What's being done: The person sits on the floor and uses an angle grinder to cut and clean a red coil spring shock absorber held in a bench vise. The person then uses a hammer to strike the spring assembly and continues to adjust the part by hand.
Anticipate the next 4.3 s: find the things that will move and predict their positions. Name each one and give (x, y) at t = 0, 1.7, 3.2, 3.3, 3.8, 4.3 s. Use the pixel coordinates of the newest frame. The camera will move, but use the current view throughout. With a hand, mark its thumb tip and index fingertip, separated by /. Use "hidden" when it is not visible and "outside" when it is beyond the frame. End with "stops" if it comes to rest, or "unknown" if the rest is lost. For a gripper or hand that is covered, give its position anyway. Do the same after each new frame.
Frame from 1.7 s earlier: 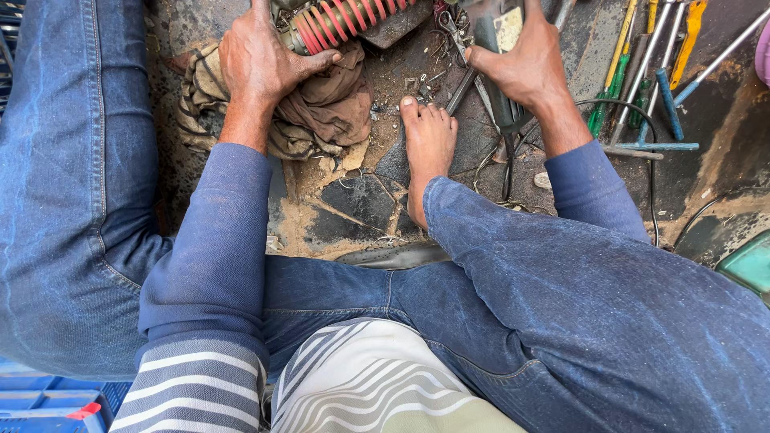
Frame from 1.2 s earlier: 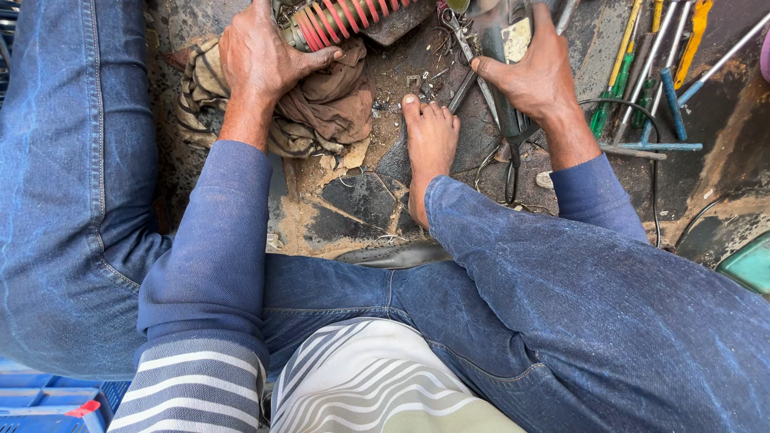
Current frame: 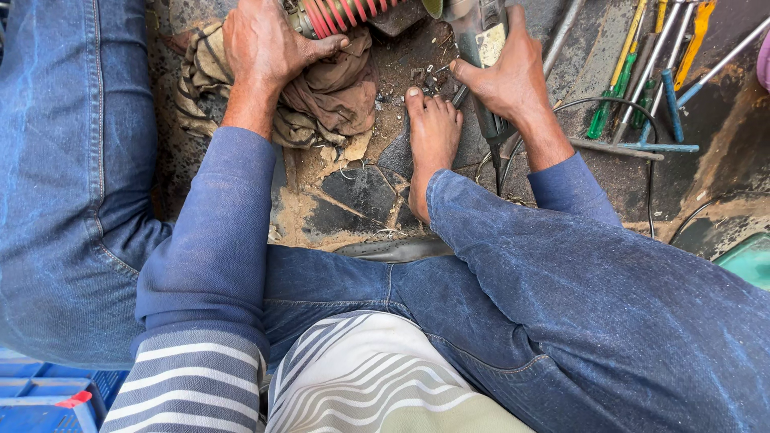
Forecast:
angle grinder with green disc: (484, 51) (480, 56) (487, 61) (492, 66) (526, 85) (526, 90)
left hand: (338, 45)/outside outside (333, 46)/outside (332, 45)/outside (319, 42)/outside (323, 58)/(289, 34)
right hand: (457, 65)/(498, 8) (452, 72)/(498, 17) (465, 78)/(484, 30) (473, 83)/(485, 46) (508, 100)/(516, 76) (510, 104)/(516, 83)

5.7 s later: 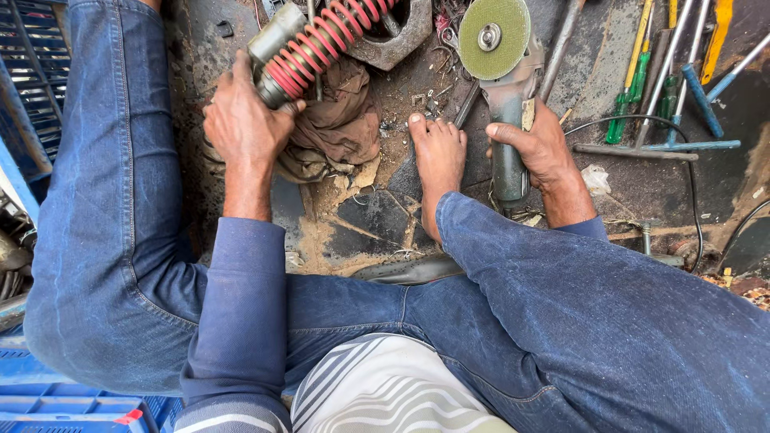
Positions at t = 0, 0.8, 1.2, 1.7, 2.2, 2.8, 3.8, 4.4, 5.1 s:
red coil spring shock absorber: (322, 38) (326, 23) (320, 25) (316, 27) (320, 32) (318, 27) (320, 54) (327, 52) (318, 55)
angle grinder with green disc: (505, 108) (504, 113) (502, 110) (496, 114) (496, 117) (495, 114) (513, 130) (535, 107) (540, 107)
left hand: (301, 109)/(239, 57) (306, 111)/(271, 101) (302, 110)/(267, 79) (286, 119)/(267, 92) (295, 120)/(268, 91) (293, 116)/(269, 88) (296, 137)/(266, 108) (302, 132)/(275, 104) (291, 135)/(270, 107)
right hand: (493, 129)/(500, 109) (490, 134)/(496, 116) (489, 133)/(494, 114) (484, 137)/(491, 115) (483, 140)/(490, 115) (484, 138)/(489, 122) (493, 144)/(507, 109) (498, 112)/(525, 77) (490, 125)/(515, 89)

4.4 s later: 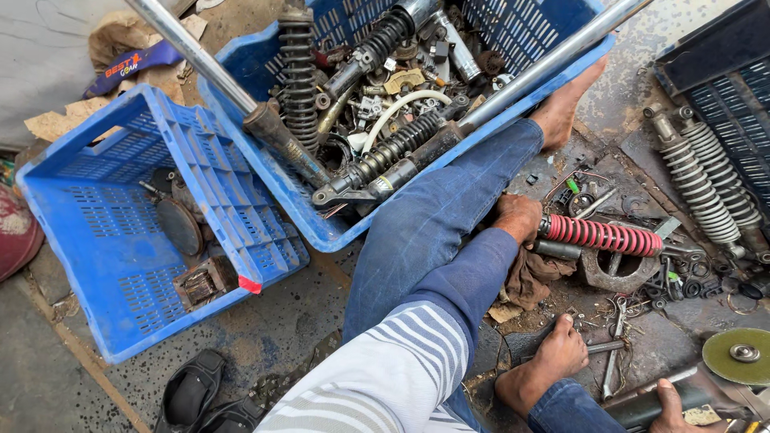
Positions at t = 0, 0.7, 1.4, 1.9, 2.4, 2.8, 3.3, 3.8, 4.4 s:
angle grinder with green disc: (692, 391) (697, 393) (684, 408) (692, 398) (658, 382) (685, 348) (679, 342) (660, 373) (653, 376)
left hand: (529, 247)/(527, 219) (527, 242)/(527, 218) (529, 244)/(525, 216) (530, 243)/(527, 214) (527, 247)/(515, 213) (531, 244)/(516, 208) (517, 223)/(520, 211) (528, 233)/(530, 213) (531, 226)/(538, 211)
right hand: (667, 368)/(693, 368) (654, 368)/(680, 367) (658, 384)/(683, 380) (663, 383)/(687, 378) (638, 385)/(651, 388) (659, 351)/(681, 346) (650, 344)/(674, 338) (638, 372)/(655, 370) (631, 376)/(646, 372)

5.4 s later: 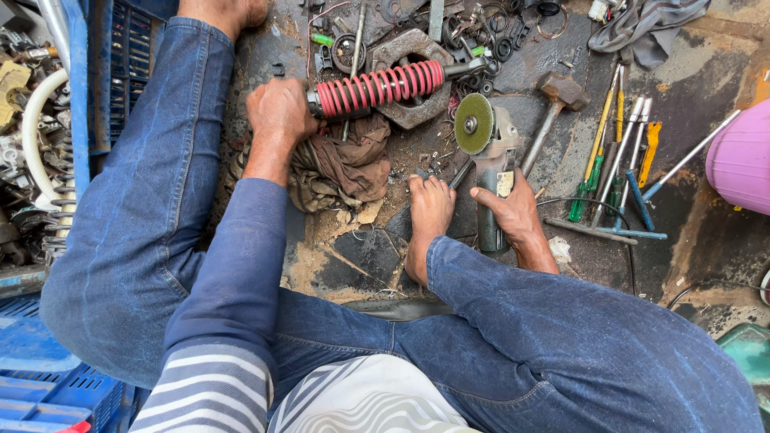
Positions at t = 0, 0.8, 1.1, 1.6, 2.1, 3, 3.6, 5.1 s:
red coil spring shock absorber: (377, 89) (402, 65) (400, 68) (411, 54) (433, 55) stops
angle grinder with green disc: (492, 174) (496, 172) (492, 172) (491, 173) (510, 154) (557, 154) (538, 152) (469, 133)
left hand: (308, 121)/(300, 101) (359, 135)/(341, 132) (368, 132)/(346, 106) (382, 114)/(346, 84) (464, 148)/(431, 122) (516, 243)/(505, 211) (512, 239)/(504, 219) (459, 217)/(445, 203)
right hand: (473, 192)/(490, 173) (477, 187)/(494, 168) (473, 188)/(489, 170) (474, 188)/(489, 170) (492, 172)/(509, 153) (603, 162)/(538, 153) (570, 155)/(523, 150) (523, 130)/(469, 129)

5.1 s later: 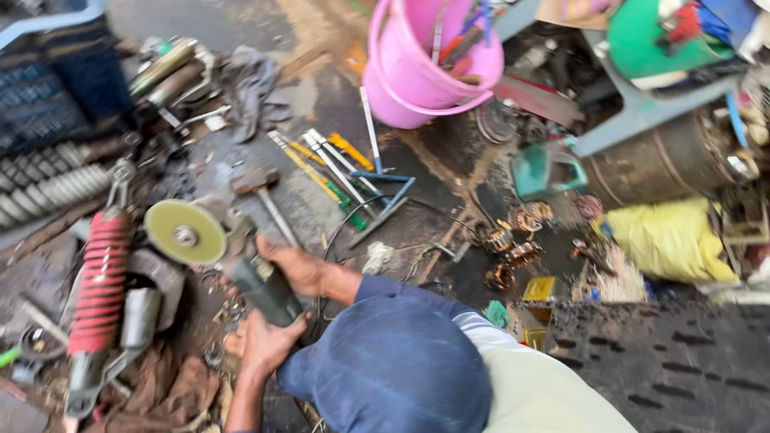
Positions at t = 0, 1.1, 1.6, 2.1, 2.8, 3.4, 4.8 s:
red coil spring shock absorber: (99, 289) (99, 289) (99, 289) (99, 289) (99, 289) (99, 289) (128, 278)
angle grinder with green disc: (241, 267) (197, 270) hidden hidden (267, 229) (285, 228) (225, 214)
left hand: (306, 319)/(288, 319) (294, 330)/(278, 327) unknown
right hand: (263, 237)/(232, 268) (221, 248)/(196, 275) (303, 212)/(290, 178) (536, 103)/(544, 82) (285, 192)/(255, 220) (301, 202)/(267, 235) (214, 237)/(232, 182)

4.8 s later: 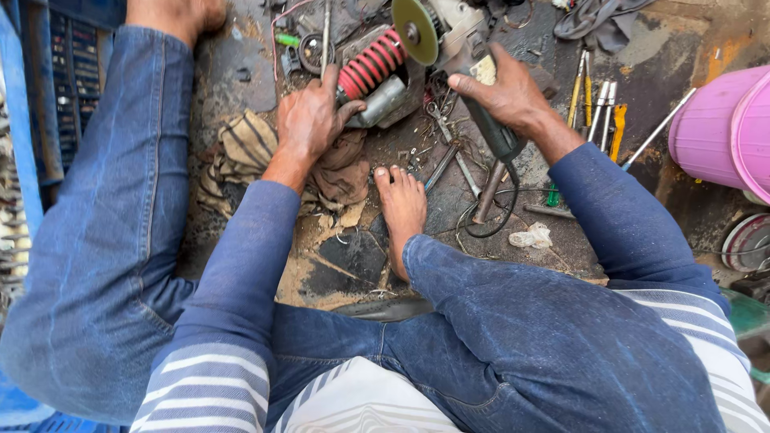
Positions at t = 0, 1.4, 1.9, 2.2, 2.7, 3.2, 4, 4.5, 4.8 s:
red coil spring shock absorber: (374, 63) (372, 73) (380, 66) (381, 66) (381, 67) (380, 68) (378, 69) (374, 65) (389, 56)
angle grinder with green disc: (469, 70) (467, 69) (473, 66) (465, 56) (460, 57) (459, 58) (462, 60) (463, 60) (517, 97)
right hand: (452, 85)/(494, 43) (450, 79)/(470, 45) (447, 77)/(475, 41) (447, 80)/(470, 56) (443, 83)/(469, 56) (443, 85)/(466, 59) (444, 85)/(470, 55) (446, 90)/(481, 48) (492, 119)/(521, 81)

